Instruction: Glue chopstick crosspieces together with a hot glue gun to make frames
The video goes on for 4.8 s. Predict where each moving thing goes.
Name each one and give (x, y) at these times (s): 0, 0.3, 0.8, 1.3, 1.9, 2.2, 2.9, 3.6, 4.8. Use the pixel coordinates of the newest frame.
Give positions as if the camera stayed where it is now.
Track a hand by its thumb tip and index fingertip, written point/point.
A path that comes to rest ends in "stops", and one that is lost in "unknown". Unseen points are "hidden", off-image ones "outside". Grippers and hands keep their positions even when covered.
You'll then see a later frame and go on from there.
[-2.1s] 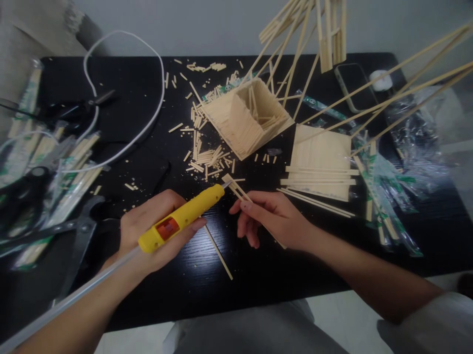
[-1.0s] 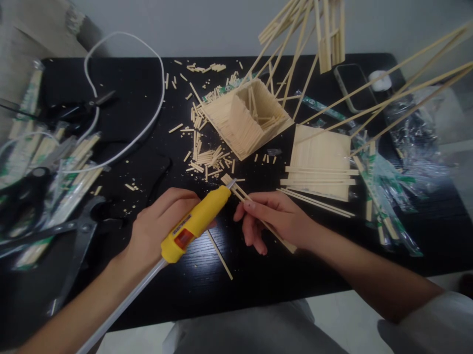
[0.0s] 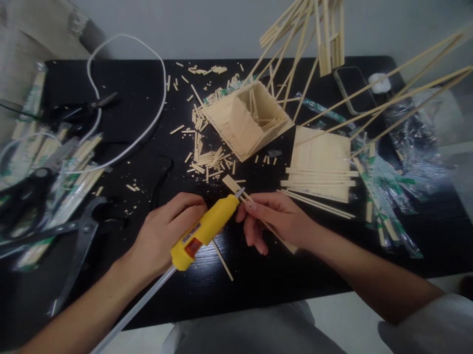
yellow hot glue gun: (205, 230) (205, 227) (202, 226) (195, 219) (194, 220) (185, 215) (201, 231) (199, 229) (159, 197)
narrow chopstick frame with end crosspieces: (260, 214) (260, 214) (259, 215) (259, 214) (260, 215) (256, 211) (255, 214) (255, 214) (245, 210)
left hand: (205, 223)/(206, 213) (204, 220)/(206, 212) (200, 218)/(204, 210) (203, 215)/(200, 208) (203, 216)/(200, 207) (196, 212)/(193, 203) (201, 224)/(204, 215) (197, 220)/(202, 213) (196, 197)/(183, 191)
right hand: (243, 202)/(241, 222) (243, 202)/(241, 222) (241, 203)/(240, 222) (242, 202)/(240, 222) (244, 202)/(241, 223) (243, 203)/(240, 221) (241, 205)/(238, 223) (241, 205)/(238, 223) (247, 201)/(238, 202)

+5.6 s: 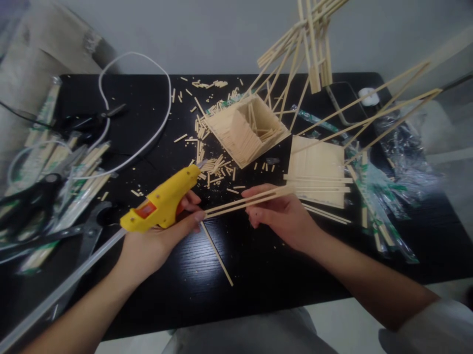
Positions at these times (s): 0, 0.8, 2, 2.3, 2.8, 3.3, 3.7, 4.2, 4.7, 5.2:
yellow hot glue gun: (163, 201) (165, 209) (186, 231) (184, 231) (182, 228) (176, 224) (176, 226) (182, 231) (187, 232) (195, 233)
narrow chopstick frame with end crosspieces: (246, 203) (249, 242) (250, 219) (250, 219) (249, 219) (248, 220) (249, 221) (249, 221) (250, 221) (257, 228)
left hand: (203, 211)/(185, 210) (197, 212)/(192, 201) (207, 227)/(193, 231) (205, 228)/(193, 231) (201, 224)/(191, 229) (203, 218)/(187, 227) (203, 220)/(186, 228) (202, 227)/(190, 231) (211, 229)/(191, 234) (213, 230)/(207, 219)
right hand: (248, 213)/(243, 197) (233, 236)/(239, 237) (243, 215)/(245, 220) (242, 215)/(245, 220) (242, 215)/(245, 220) (241, 216)/(243, 222) (241, 217)/(243, 223) (242, 216)/(244, 223) (241, 216)/(243, 220) (238, 220)/(246, 220)

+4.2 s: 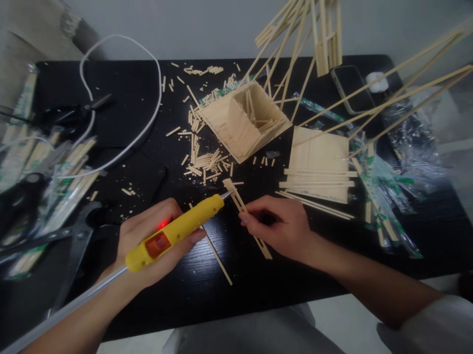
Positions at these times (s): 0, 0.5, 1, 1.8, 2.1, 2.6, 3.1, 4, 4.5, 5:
yellow hot glue gun: (176, 232) (181, 233) (190, 234) (189, 228) (186, 228) (175, 224) (183, 226) (179, 223) (187, 231) (191, 236)
narrow chopstick frame with end crosspieces: (248, 219) (249, 219) (256, 228) stops
left hand: (197, 228)/(184, 232) (206, 230)/(186, 235) (209, 231)/(203, 218) (202, 223)/(197, 212) (200, 224)/(198, 214) (198, 219)/(190, 210) (198, 220)/(195, 212) (195, 216)/(191, 208) (199, 225)/(197, 216) (204, 230)/(201, 220)
right hand: (240, 215)/(242, 221) (239, 215)/(242, 219) (236, 221)/(245, 219) (237, 219)/(246, 219) (237, 223)/(247, 220) stops

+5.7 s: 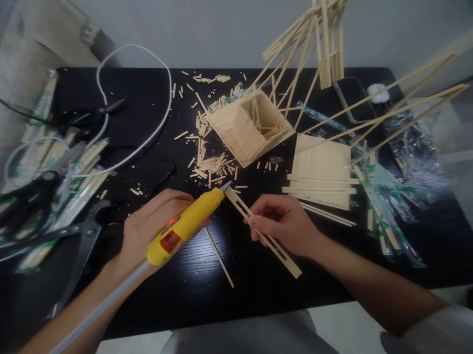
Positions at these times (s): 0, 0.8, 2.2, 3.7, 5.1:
yellow hot glue gun: (186, 225) (197, 239) (187, 233) (189, 233) (197, 237)
narrow chopstick frame with end crosspieces: (262, 231) (261, 230) (262, 231) (277, 233) (252, 227)
left hand: (201, 219)/(198, 210) (200, 227)/(205, 222) (204, 226)/(202, 218) (202, 225)/(201, 215) (203, 228)/(204, 220)
right hand: (241, 225)/(250, 225) (242, 224)/(250, 224) (245, 220)/(251, 224) (257, 211)/(256, 224) (240, 223)/(244, 229)

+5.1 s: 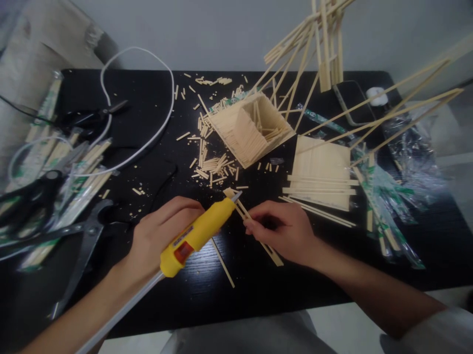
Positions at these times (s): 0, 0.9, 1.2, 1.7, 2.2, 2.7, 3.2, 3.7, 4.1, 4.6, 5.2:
yellow hot glue gun: (198, 236) (151, 208) (151, 214) (150, 213) (150, 214) (151, 214) (148, 213) (157, 219) (168, 227) (179, 241) (178, 233)
left hand: (204, 228)/(206, 220) (164, 214)/(183, 208) (151, 221)/(178, 227) (153, 221)/(176, 231) (152, 221)/(175, 232) (153, 223)/(176, 234) (148, 222)/(173, 235) (160, 232)/(182, 220) (194, 238)/(190, 221) (205, 242)/(198, 219) (198, 228)/(194, 213)

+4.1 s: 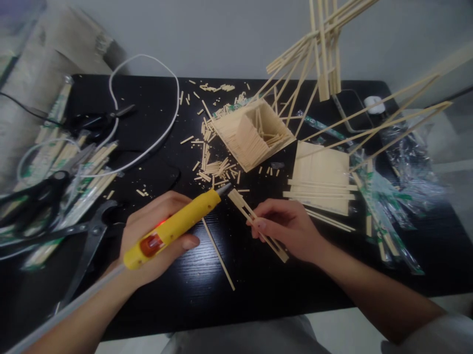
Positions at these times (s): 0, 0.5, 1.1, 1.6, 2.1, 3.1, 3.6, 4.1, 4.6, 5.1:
yellow hot glue gun: (173, 228) (183, 242) (181, 234) (178, 231) (178, 224) (182, 222) (182, 223) (181, 223) (185, 225) (194, 234)
left hand: (198, 239)/(194, 222) (208, 244)/(201, 221) (200, 229)/(197, 215) (200, 228)/(195, 218) (199, 220)/(193, 214) (202, 217)/(193, 214) (203, 220)/(195, 215) (203, 220)/(195, 216) (208, 224)/(198, 219) (212, 235)/(207, 223)
right hand: (248, 223)/(248, 227) (248, 223)/(247, 229) (247, 223)/(247, 228) (247, 224)/(248, 228) (250, 215)/(246, 214) (247, 224)/(251, 215) (250, 209)/(249, 204) (253, 205)/(244, 209) (252, 204)/(238, 208) (246, 212)/(239, 216)

